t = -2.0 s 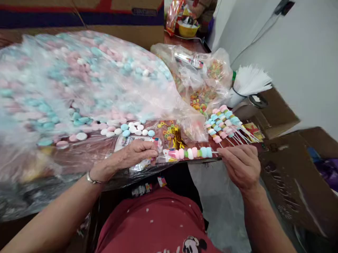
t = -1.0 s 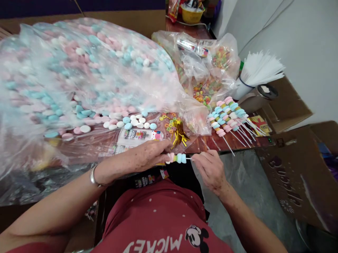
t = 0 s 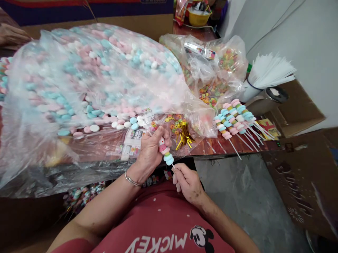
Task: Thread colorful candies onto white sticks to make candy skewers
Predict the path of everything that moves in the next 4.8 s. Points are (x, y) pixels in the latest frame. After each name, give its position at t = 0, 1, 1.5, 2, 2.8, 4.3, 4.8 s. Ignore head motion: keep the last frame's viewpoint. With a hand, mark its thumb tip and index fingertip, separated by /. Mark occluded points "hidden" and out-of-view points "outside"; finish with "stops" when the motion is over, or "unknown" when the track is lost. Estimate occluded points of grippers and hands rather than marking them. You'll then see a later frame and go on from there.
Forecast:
pastel candy skewer: (164, 150) (166, 142) (163, 131) (171, 133) (160, 168) (167, 159) (167, 159)
clear printed candy wrapper: (154, 134) (161, 133) (161, 128) (171, 131) (159, 169) (166, 161) (166, 162)
left hand: (166, 125)/(164, 128) (176, 129)/(170, 135) (178, 133)/(176, 143) (179, 151)/(181, 160) (172, 171)/(167, 173) (176, 144)/(171, 146) (178, 144)/(174, 146)
right hand: (175, 170)/(172, 174) (175, 160)/(173, 164) (177, 159)/(174, 167) (180, 155)/(179, 150) (173, 166)/(175, 171) (188, 138)/(183, 140) (180, 147)/(177, 149)

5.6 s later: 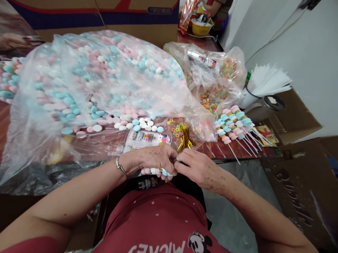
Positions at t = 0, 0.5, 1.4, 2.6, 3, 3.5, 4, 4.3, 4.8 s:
pastel candy skewer: (157, 171) (161, 171) (142, 158) hidden hidden hidden hidden hidden hidden
clear printed candy wrapper: (156, 171) (160, 171) (142, 156) hidden hidden hidden hidden hidden hidden
pastel candy skewer: (221, 133) (221, 133) (221, 133) (221, 133) (221, 133) (221, 133) (221, 133) (221, 133) (214, 153)
clear printed candy wrapper: hidden hidden hidden (152, 178) (165, 175) (171, 169) (175, 162) (173, 157) (165, 156)
left hand: (174, 176)/(176, 176) (171, 165)/(174, 167) (122, 155)/(134, 160) (89, 187)/(91, 181) (163, 171)/(164, 176) (171, 165)/(168, 174) (172, 159)/(173, 165) (171, 155)/(170, 160) (170, 153)/(164, 161)
right hand: (178, 170)/(177, 170) (177, 161)/(178, 165) (148, 160)/(142, 165) (159, 177)/(158, 177) (174, 171)/(172, 172) (182, 162)/(180, 168) (214, 150)/(208, 151) (232, 147)/(231, 149) (239, 162)/(233, 156)

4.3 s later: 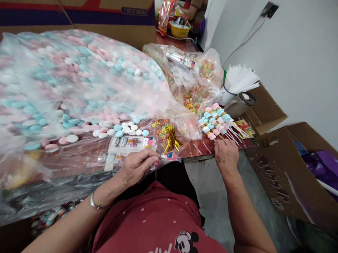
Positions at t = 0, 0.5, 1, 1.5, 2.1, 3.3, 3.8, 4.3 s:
pastel candy skewer: (206, 130) (197, 150) (181, 156) (174, 161) (170, 156) (163, 162) (149, 153) (151, 150)
clear printed candy wrapper: (158, 160) (150, 160) (144, 163) (139, 169) (135, 168) hidden (129, 139) (138, 133)
left hand: (156, 157)/(156, 163) (155, 156)/(150, 164) (150, 157)/(143, 167) (149, 161)/(142, 169) (154, 162)/(148, 167) (165, 170)/(170, 156) (136, 137)/(141, 130) (157, 134)/(154, 137)
right hand: (216, 142)/(215, 144) (220, 156)/(215, 151) (206, 154)/(201, 152) (197, 155)/(193, 157) (194, 154)/(189, 155) (175, 167)/(172, 172) (170, 167)/(166, 169) (163, 169)/(159, 172)

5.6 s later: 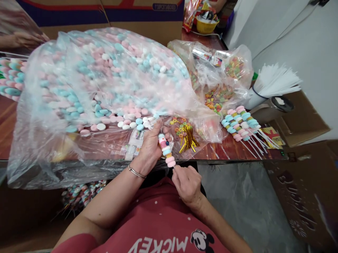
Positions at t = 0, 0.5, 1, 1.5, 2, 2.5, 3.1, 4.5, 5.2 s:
pastel candy skewer: (166, 150) (169, 149) (172, 147) (173, 147) (170, 147) (171, 148) (167, 150) (169, 144) (165, 141)
left hand: (163, 117)/(163, 128) (173, 124)/(168, 131) (168, 122)/(167, 134) (173, 126)/(172, 135) (165, 123)/(168, 130) (169, 129)/(173, 137) (165, 121)/(165, 120) (157, 119)/(165, 124) (176, 130)/(171, 135)
right hand: (176, 169)/(172, 168) (178, 165)/(173, 171) (183, 163)/(179, 169) (184, 161)/(180, 167) (183, 164)/(179, 170) (179, 165)/(175, 171) (179, 168)/(175, 171) (179, 162)/(175, 169) (176, 164)/(174, 170)

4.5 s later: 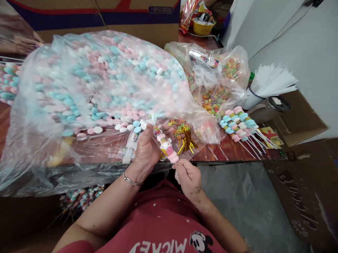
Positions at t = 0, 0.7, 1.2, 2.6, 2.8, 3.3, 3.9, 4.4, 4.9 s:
pastel candy skewer: (166, 146) (162, 143) (164, 135) hidden hidden (143, 156) (170, 159) (168, 159) (161, 176)
clear printed candy wrapper: (160, 137) (159, 137) (162, 130) hidden (171, 165) (142, 160) (170, 164) (166, 162) (159, 177)
gold twist tie: hidden hidden hidden hidden hidden (177, 148) (174, 143) (172, 142) hidden
left hand: (153, 121)/(162, 126) (173, 133)/(168, 137) (181, 149)/(183, 158) (173, 177)/(175, 175) (168, 168)/(170, 171) (152, 145)/(148, 146) (176, 146)/(172, 147) (179, 144)/(174, 149) (175, 177)/(178, 177)
right hand: (177, 164)/(172, 171) (174, 166)/(172, 173) (176, 160)/(173, 171) (178, 174)/(182, 186) (185, 158)/(183, 170) (179, 140)/(177, 143) (184, 145)/(185, 146) (180, 150)/(175, 150) (180, 172)/(178, 172)

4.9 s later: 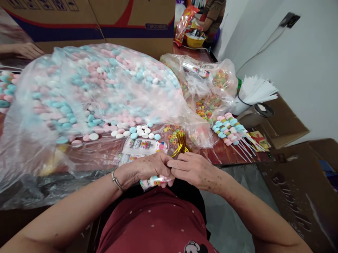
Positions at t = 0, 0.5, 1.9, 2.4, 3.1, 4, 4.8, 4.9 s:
pastel candy skewer: (157, 181) hidden (115, 172) hidden hidden hidden hidden hidden
clear printed candy wrapper: (154, 181) hidden (116, 167) hidden hidden hidden hidden hidden
clear printed candy wrapper: hidden hidden (145, 144) (145, 144) (149, 150) (155, 163) (150, 163) (149, 163)
pastel candy skewer: hidden hidden hidden hidden hidden hidden (237, 119) (224, 127)
left hand: (171, 181)/(173, 181) (172, 159)/(173, 165) (119, 174)/(123, 171) unknown
right hand: (174, 176)/(173, 176) (181, 156)/(178, 161) (116, 192)/(111, 197) (161, 140)/(161, 142) (160, 150)/(156, 149) (166, 153)/(173, 164) (251, 138)/(247, 135) (243, 141)/(240, 135)

